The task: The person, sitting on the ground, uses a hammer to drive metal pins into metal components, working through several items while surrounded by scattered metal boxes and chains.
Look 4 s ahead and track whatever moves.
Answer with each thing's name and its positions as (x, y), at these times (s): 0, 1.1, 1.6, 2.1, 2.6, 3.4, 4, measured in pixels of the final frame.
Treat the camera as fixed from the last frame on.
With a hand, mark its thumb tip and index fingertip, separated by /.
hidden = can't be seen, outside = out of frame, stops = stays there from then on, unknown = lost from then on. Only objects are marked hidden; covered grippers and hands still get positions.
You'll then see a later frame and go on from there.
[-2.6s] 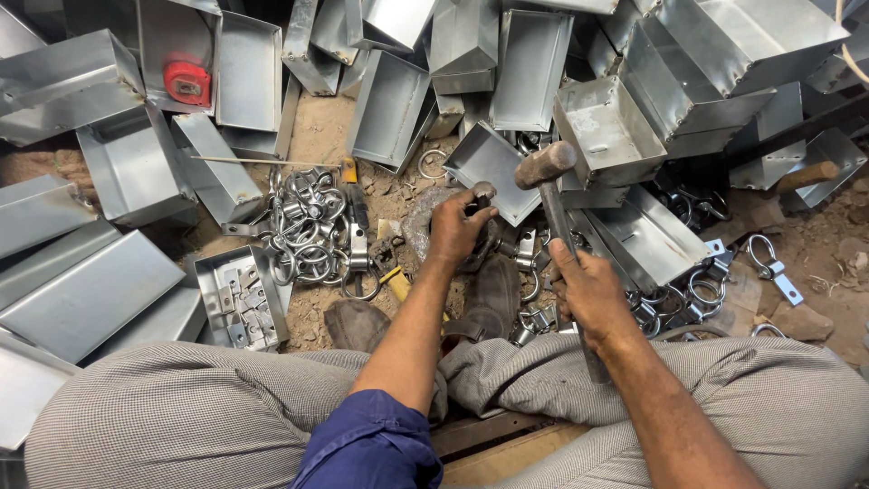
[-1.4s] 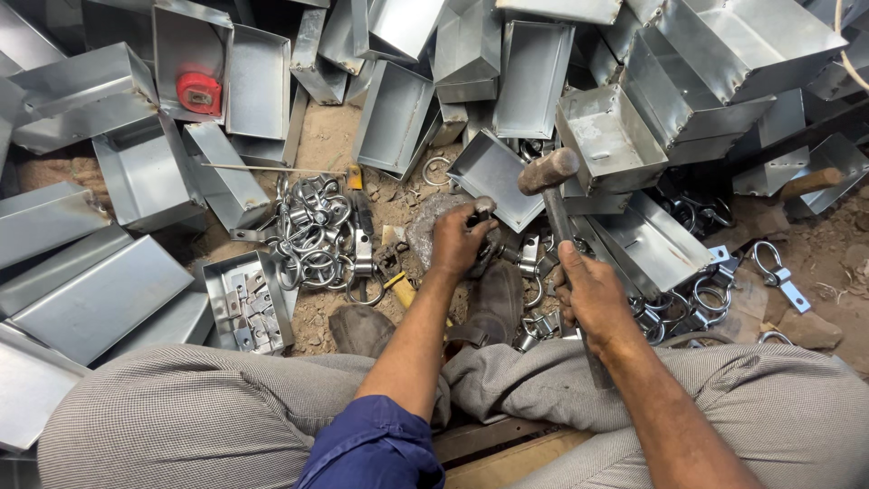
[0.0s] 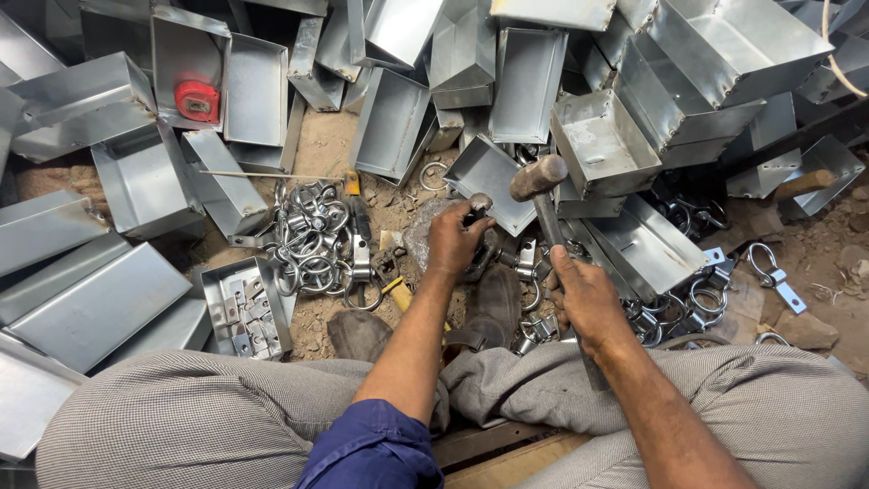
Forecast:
sledge hammer with metal handle: (545, 206) (496, 214) (488, 214) (495, 210) (537, 204) (535, 207) (534, 210)
steel punch: (478, 206) (454, 225) (447, 225) (453, 218) (475, 221) (468, 212) (468, 212)
left hand: (494, 223)/(482, 207) (469, 230)/(461, 217) (465, 230)/(455, 219) (466, 226)/(460, 215) (484, 228)/(479, 218) (480, 225)/(477, 206) (481, 227)/(479, 218)
right hand: (560, 248)/(552, 288) (508, 252)/(522, 294) (498, 253)/(518, 296) (500, 252)/(517, 291) (542, 252)/(539, 269) (541, 250)/(549, 289) (540, 251)/(550, 293)

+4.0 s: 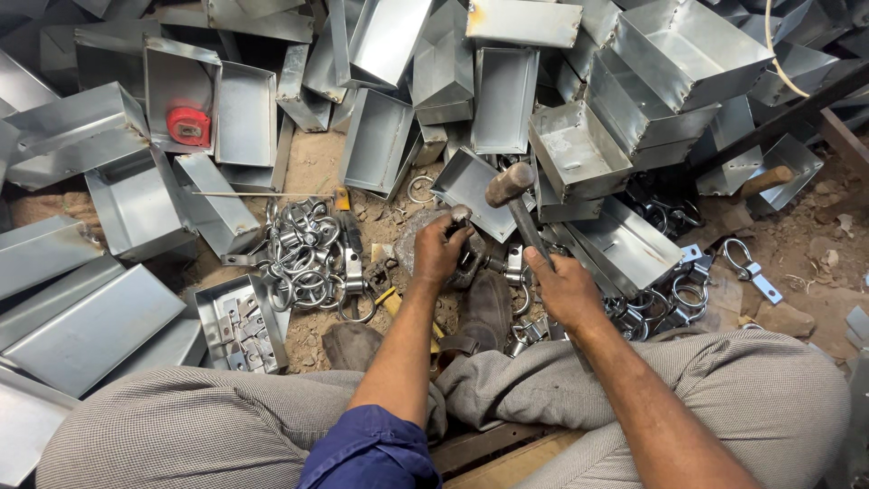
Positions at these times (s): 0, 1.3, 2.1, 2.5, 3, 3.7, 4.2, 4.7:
sledge hammer with metal handle: (520, 211) (590, 170) (573, 196) (565, 208) (492, 232) (615, 120) (484, 237) (518, 203)
steel punch: (458, 217) (478, 228) (471, 235) (468, 238) (453, 240) (447, 251) stops
left hand: (470, 231)/(468, 223) (484, 240)/(481, 223) (482, 242)/(480, 234) (470, 250)/(467, 232) (469, 242)/(466, 231) (455, 265)/(447, 248) (460, 264)/(453, 248) (461, 265)/(454, 250)
right hand: (528, 249)/(540, 289) (594, 234)/(589, 255) (531, 263)/(557, 294) (570, 247)/(559, 272) (516, 261)/(544, 293) (582, 221)/(576, 243) (520, 267)/(541, 299) (533, 261)/(539, 252)

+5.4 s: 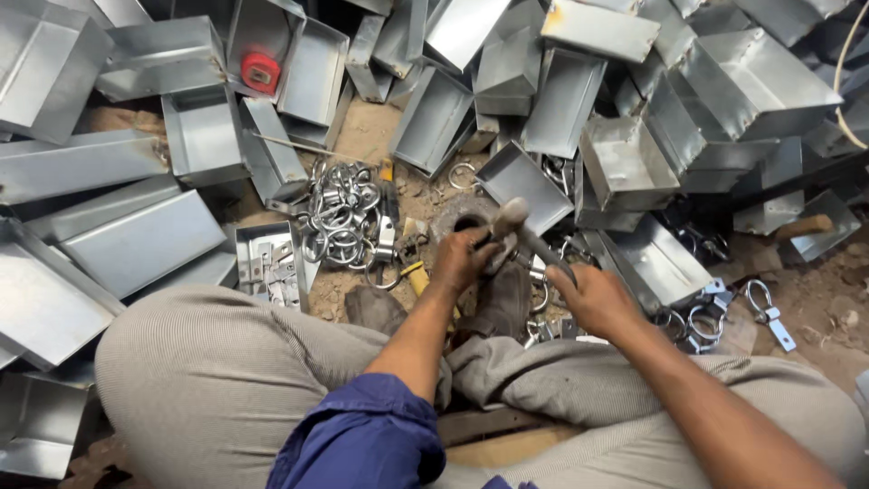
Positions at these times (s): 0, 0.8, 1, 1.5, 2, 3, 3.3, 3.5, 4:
sledge hammer with metal handle: (524, 236) (536, 229) (734, 155) (567, 208) (522, 252) stops
steel punch: (486, 239) (485, 235) (490, 238) (489, 243) (483, 251) (453, 287) (448, 257) (448, 265) (458, 254)
left hand: (500, 254)/(495, 234) (488, 245)/(487, 232) (493, 250)/(490, 230) (495, 254)/(491, 234) (492, 251)/(492, 232) (450, 295)/(448, 284) (468, 263)/(459, 259) (468, 269)/(450, 266) (461, 262)/(452, 254)
right hand: (556, 265)/(564, 281) (567, 261)/(560, 284) (676, 237)/(649, 261) (593, 258)/(589, 292) (555, 276)/(573, 302) (544, 295)/(563, 312) stops

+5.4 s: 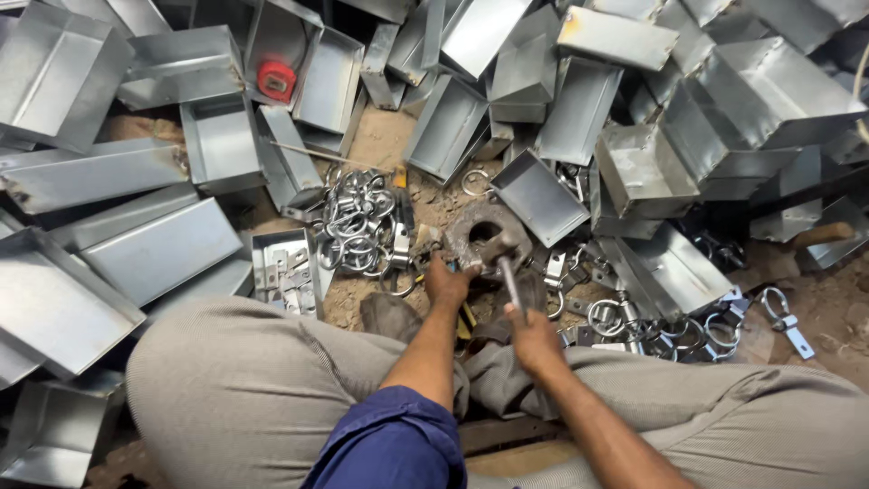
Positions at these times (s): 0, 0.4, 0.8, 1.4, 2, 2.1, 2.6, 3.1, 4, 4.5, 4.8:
sledge hammer with metal handle: (505, 266) (532, 231) (499, 266) (526, 266) (541, 280) (540, 280) (535, 280) (478, 301) (486, 307) stops
steel punch: (451, 265) (430, 246) (448, 271) hidden hidden hidden hidden (444, 184) (457, 207) (464, 219) (501, 214)
small folded metal bracket: (472, 264) (480, 262) (481, 263) (483, 266) hidden hidden hidden hidden hidden hidden (534, 215)
left hand: (478, 269)/(448, 256) (442, 244)/(442, 260) (472, 257)/(451, 259) (469, 275)/(477, 258) (300, 267)/(280, 245) (299, 263)/(273, 245) (400, 235)/(381, 212) (463, 207)/(451, 188) (415, 264)/(431, 238) (458, 235)/(466, 208) (530, 223)/(516, 194)
right hand: (509, 301)/(516, 326) (525, 278)/(528, 304) (507, 297)/(518, 314) (526, 299)/(530, 320) (519, 295)/(526, 311) (520, 295)/(525, 312) (521, 313)/(536, 319) (490, 358)/(494, 347) (477, 239)/(479, 239) (508, 229)/(520, 230) (541, 234)/(546, 227)

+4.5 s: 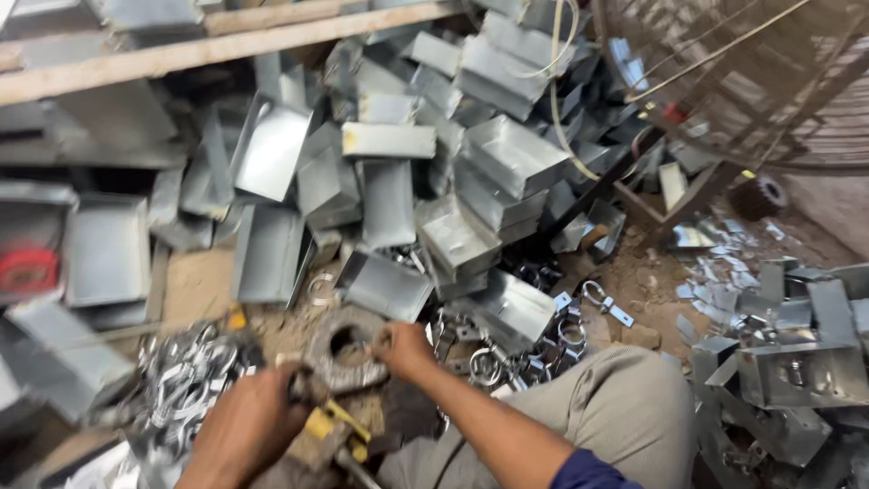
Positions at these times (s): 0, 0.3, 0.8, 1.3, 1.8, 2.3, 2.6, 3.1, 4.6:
sledge hammer with metal handle: (350, 467) (350, 467) (350, 467) (367, 471) (369, 461) (370, 451) (434, 356) (473, 346) (452, 336)
steel punch: (304, 387) (331, 378) (327, 405) (318, 379) (383, 353) (315, 326) (299, 329) (352, 317) (370, 321)
small folded metal bracket: hidden (368, 356) (368, 384) hidden hidden hidden hidden hidden hidden
left hand: (302, 409)/(303, 373) (362, 375)/(340, 350) (368, 399)/(355, 375) (343, 383)/(332, 368) (387, 360)/(381, 352) (323, 319)/(324, 316) (310, 313)/(303, 309) (371, 321)/(359, 312) (385, 332)/(382, 326)
right hand: (365, 355)/(377, 349) (383, 369)/(384, 361) (384, 384)/(388, 374) outside/(390, 464) outside/(386, 481) (386, 471)/(387, 461) (441, 382)/(436, 392) (477, 380)/(477, 382) (456, 373)/(460, 380)

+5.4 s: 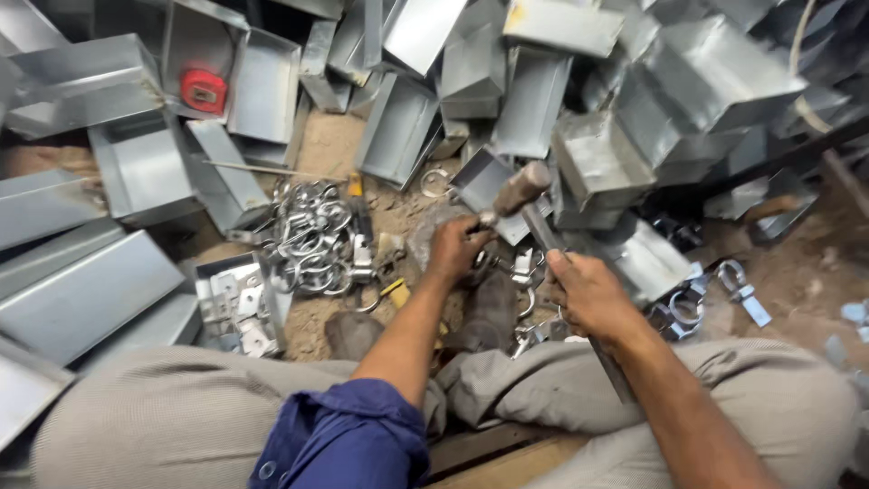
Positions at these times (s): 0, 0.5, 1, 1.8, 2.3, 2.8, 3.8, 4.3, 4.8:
sledge hammer with metal handle: (534, 217) (575, 201) (585, 190) (526, 220) (526, 258) (530, 243) (590, 228) (837, 267) (759, 128)
steel punch: (485, 221) (478, 204) (478, 210) (486, 225) (489, 244) (494, 239) (481, 261) (475, 257) (465, 254)
left hand: (498, 233)/(492, 224) (489, 224)/(484, 208) (489, 224)/(486, 213) (495, 238)/(493, 229) (499, 243)/(500, 226) (498, 249)/(498, 235) (488, 269)/(482, 251) (484, 273)/(478, 251) (473, 269)/(471, 250)
right hand: (552, 252)/(551, 282) (573, 246)/(565, 272) (587, 235)/(574, 261) (536, 249)/(539, 281) (538, 281)/(537, 307) (533, 271)/(542, 289) (555, 309)/(566, 275) (746, 272)/(694, 277) (768, 303)/(716, 281)

